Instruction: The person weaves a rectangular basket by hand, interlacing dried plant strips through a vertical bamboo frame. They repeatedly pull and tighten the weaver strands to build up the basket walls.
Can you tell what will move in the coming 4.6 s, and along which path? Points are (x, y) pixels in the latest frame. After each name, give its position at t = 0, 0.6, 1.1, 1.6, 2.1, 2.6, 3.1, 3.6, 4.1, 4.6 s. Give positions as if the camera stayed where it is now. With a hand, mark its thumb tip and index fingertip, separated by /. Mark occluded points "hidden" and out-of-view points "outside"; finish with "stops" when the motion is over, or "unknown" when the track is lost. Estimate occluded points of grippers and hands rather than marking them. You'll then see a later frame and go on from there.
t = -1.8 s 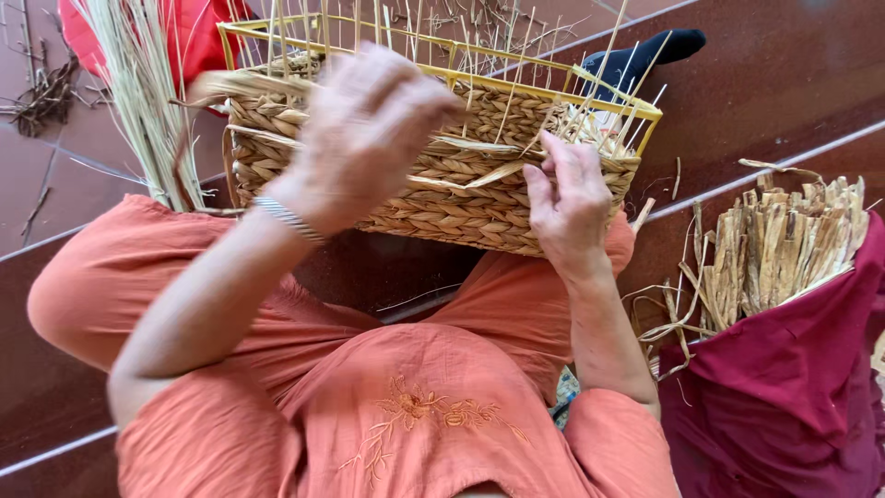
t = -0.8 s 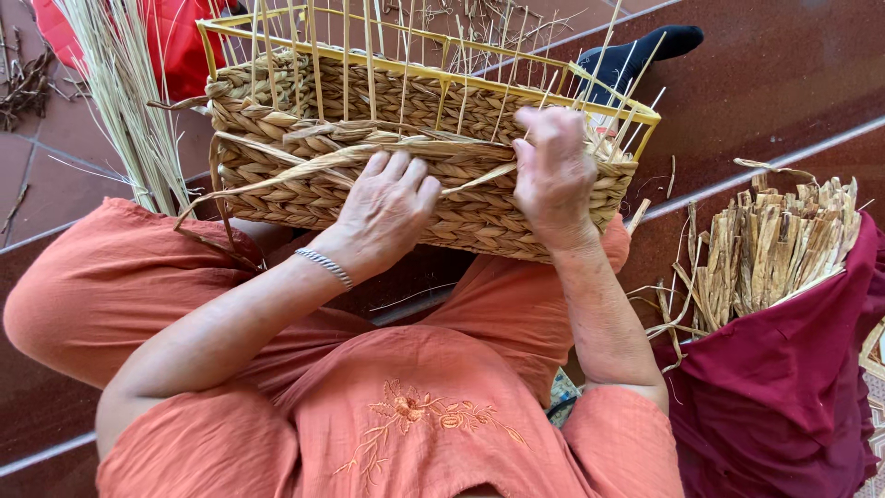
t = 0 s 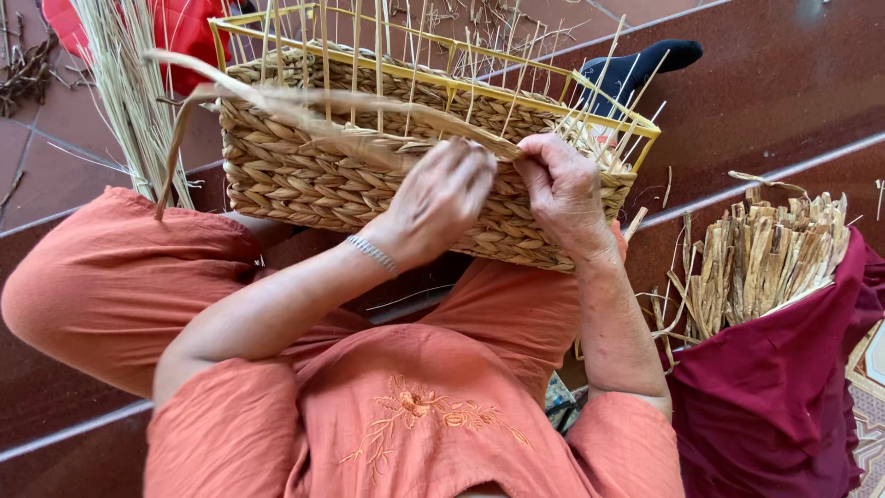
rectangular woven basket with yellow frame: (429, 149) (424, 156) (391, 118) (441, 147) (384, 156) (405, 136) (402, 146) (399, 138) (408, 132) (398, 138)
long dried plant strip: (632, 227) (632, 227) (632, 227) (644, 242) (609, 239) (474, 283) (327, 112) (330, 125) (335, 120) (324, 127)
left hand: (481, 184)/(493, 157) (438, 136)/(477, 162) (372, 125)/(380, 116) (348, 131)/(312, 106) (389, 145)/(379, 144) (473, 232)/(489, 209) (111, 50)/(86, 32) (481, 165)/(477, 147) (443, 188)/(440, 152) (391, 142)/(385, 138)
right hand: (519, 157)/(518, 150) (504, 144)/(503, 131) (495, 144)/(494, 129) (640, 235)/(647, 246) (606, 234)/(609, 238) (472, 278)/(480, 269) (481, 155)/(490, 134) (492, 177)/(497, 174) (493, 130)/(508, 118) (468, 178)/(461, 148)

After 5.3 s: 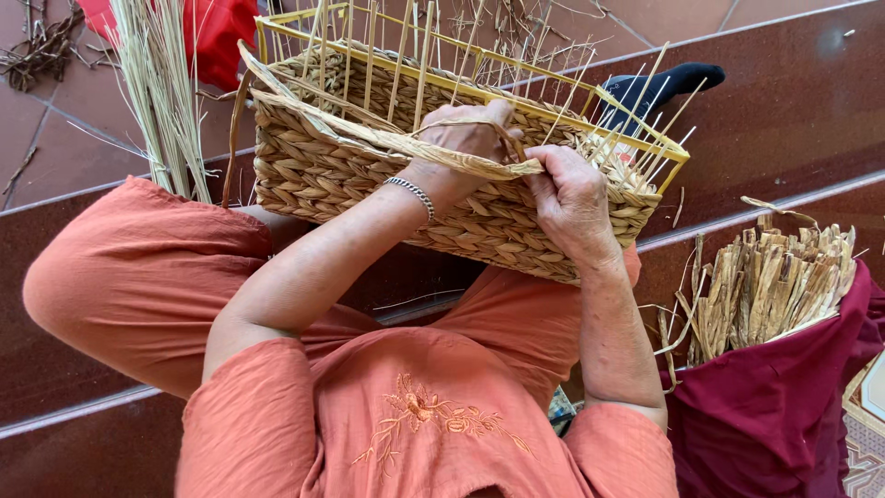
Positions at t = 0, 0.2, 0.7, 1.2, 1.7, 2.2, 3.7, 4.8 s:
left hand: (504, 138)/(494, 131) (468, 150)/(477, 168) (472, 189)/(498, 155) (432, 191)/(435, 181) (275, 128)/(274, 122) (107, 78)/(63, 28) (464, 144)/(485, 125) (458, 136)/(466, 124)
right hand: (527, 168)/(525, 155) (511, 162)/(512, 153) (497, 177)/(493, 160) (499, 161)/(503, 155) (500, 153)/(519, 135) (504, 144)/(558, 117) (463, 141)/(480, 147) (499, 131)/(505, 122)

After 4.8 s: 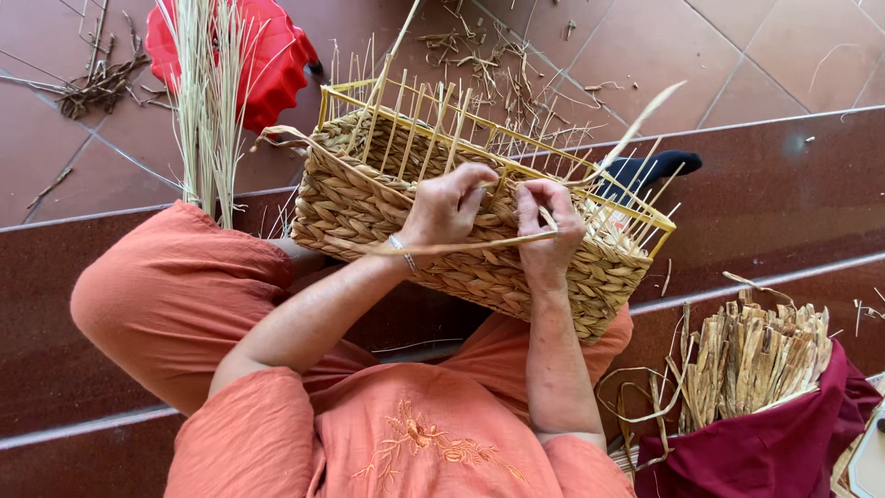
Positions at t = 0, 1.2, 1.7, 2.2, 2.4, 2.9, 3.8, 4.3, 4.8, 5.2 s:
rectangular woven basket with yellow frame: (477, 208) (460, 209) (449, 207) (471, 205) (474, 202) (486, 195) (487, 216) stops
left hand: (483, 188)/(491, 177) (413, 172)/(407, 179) (396, 202)/(393, 194) (303, 129)/(293, 137) (216, 81)/(255, 79) (278, 91)/(320, 96) (290, 259)/(283, 261) (379, 321)/(393, 303) (473, 183)/(469, 179) (413, 215)/(432, 226)
right hand: (519, 187)/(525, 180) (640, 251)/(677, 243) (624, 262)/(618, 236) (644, 253)/(631, 230) (646, 248)/(629, 230) (644, 226)/(644, 210) (472, 240)/(472, 220) (479, 207)/(481, 204) (485, 208)/(481, 199) (471, 203)/(469, 193)

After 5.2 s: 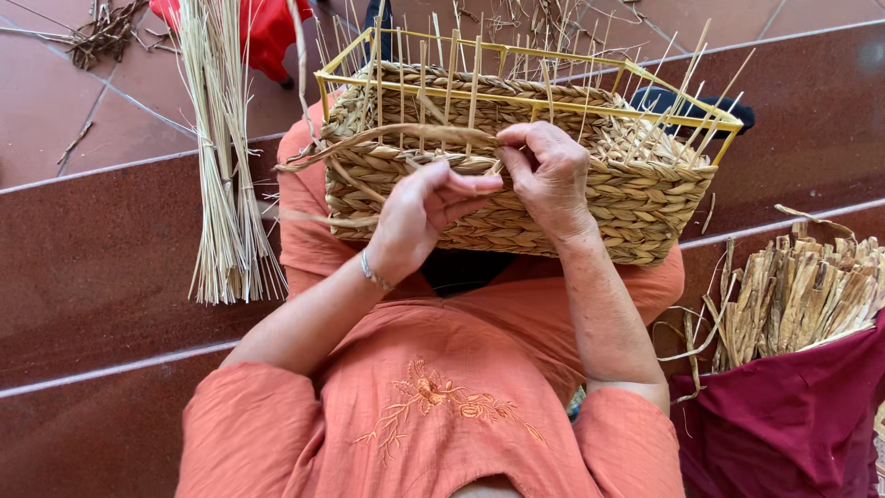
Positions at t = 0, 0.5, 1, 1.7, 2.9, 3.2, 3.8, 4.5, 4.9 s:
rectangular woven basket with yellow frame: (519, 159) (505, 160) (438, 174) (475, 180) (506, 171) (510, 172) (507, 173) (507, 162) (504, 165)
long dried plant strip: hidden hidden hidden (714, 287) (290, 165) (326, 163) (360, 175) hidden hidden
left hand: (439, 165)/(461, 176) (409, 167)/(415, 155) (289, 207)/(268, 199) (310, 222)/(300, 206) (457, 173)/(447, 167) (484, 182)/(477, 177) (396, 189)/(398, 182) (470, 131)/(463, 127) (428, 196)/(445, 205)
right hand: (502, 148)/(500, 137) (489, 140)/(490, 144) (724, 254)/(726, 248) (718, 261)/(724, 264) (496, 186)/(500, 181) (500, 184)/(503, 181) (480, 175)/(468, 161) (486, 166)/(484, 156) (467, 158)/(465, 151)

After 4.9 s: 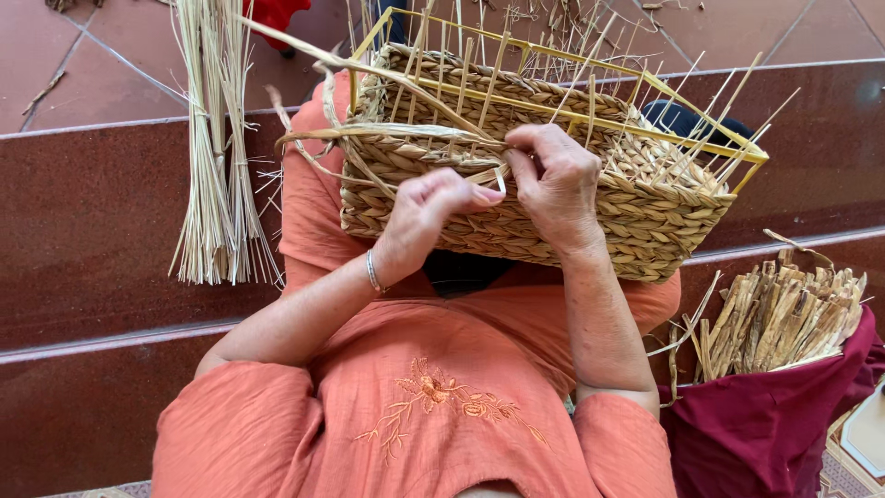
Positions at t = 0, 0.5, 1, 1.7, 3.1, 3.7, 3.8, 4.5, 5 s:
left hand: (466, 183)/(483, 195) (407, 160)/(412, 151) (393, 200)/(397, 164) (447, 199)/(454, 183) (431, 123)/(431, 126) (409, 159)/(408, 153) (396, 173)/(399, 166) (396, 167)/(397, 149) (454, 127)/(455, 109)
right hand: (509, 147)/(508, 140) (502, 138)/(509, 142) (498, 138)/(492, 130) (495, 151)/(495, 136) (489, 141)/(491, 129) (480, 129)/(488, 137) (481, 124)/(488, 132) (468, 142)/(455, 124) (473, 137)/(474, 127)

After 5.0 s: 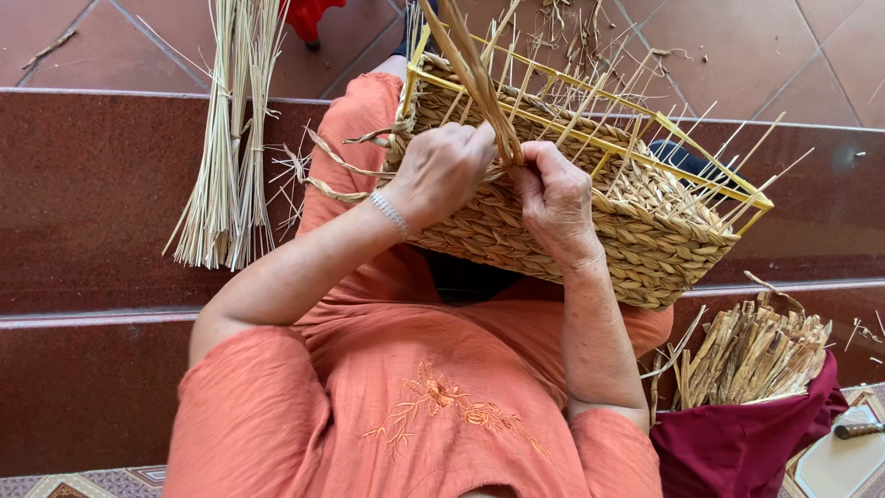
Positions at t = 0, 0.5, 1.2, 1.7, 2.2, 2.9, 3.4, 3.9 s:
left hand: (492, 150)/(496, 133) (464, 188)/(475, 187) (385, 164)/(371, 162) (418, 172)/(422, 159) (469, 147)/(465, 147) (430, 168)/(426, 134) (399, 190)/(398, 162) (410, 166)/(417, 152)
right hand: (511, 162)/(514, 153) (491, 158)/(495, 151) (497, 147)/(504, 143) (481, 174)/(474, 153) (489, 159)/(490, 149) (467, 154)/(464, 147) (467, 133)/(464, 124) (457, 151)/(460, 141)

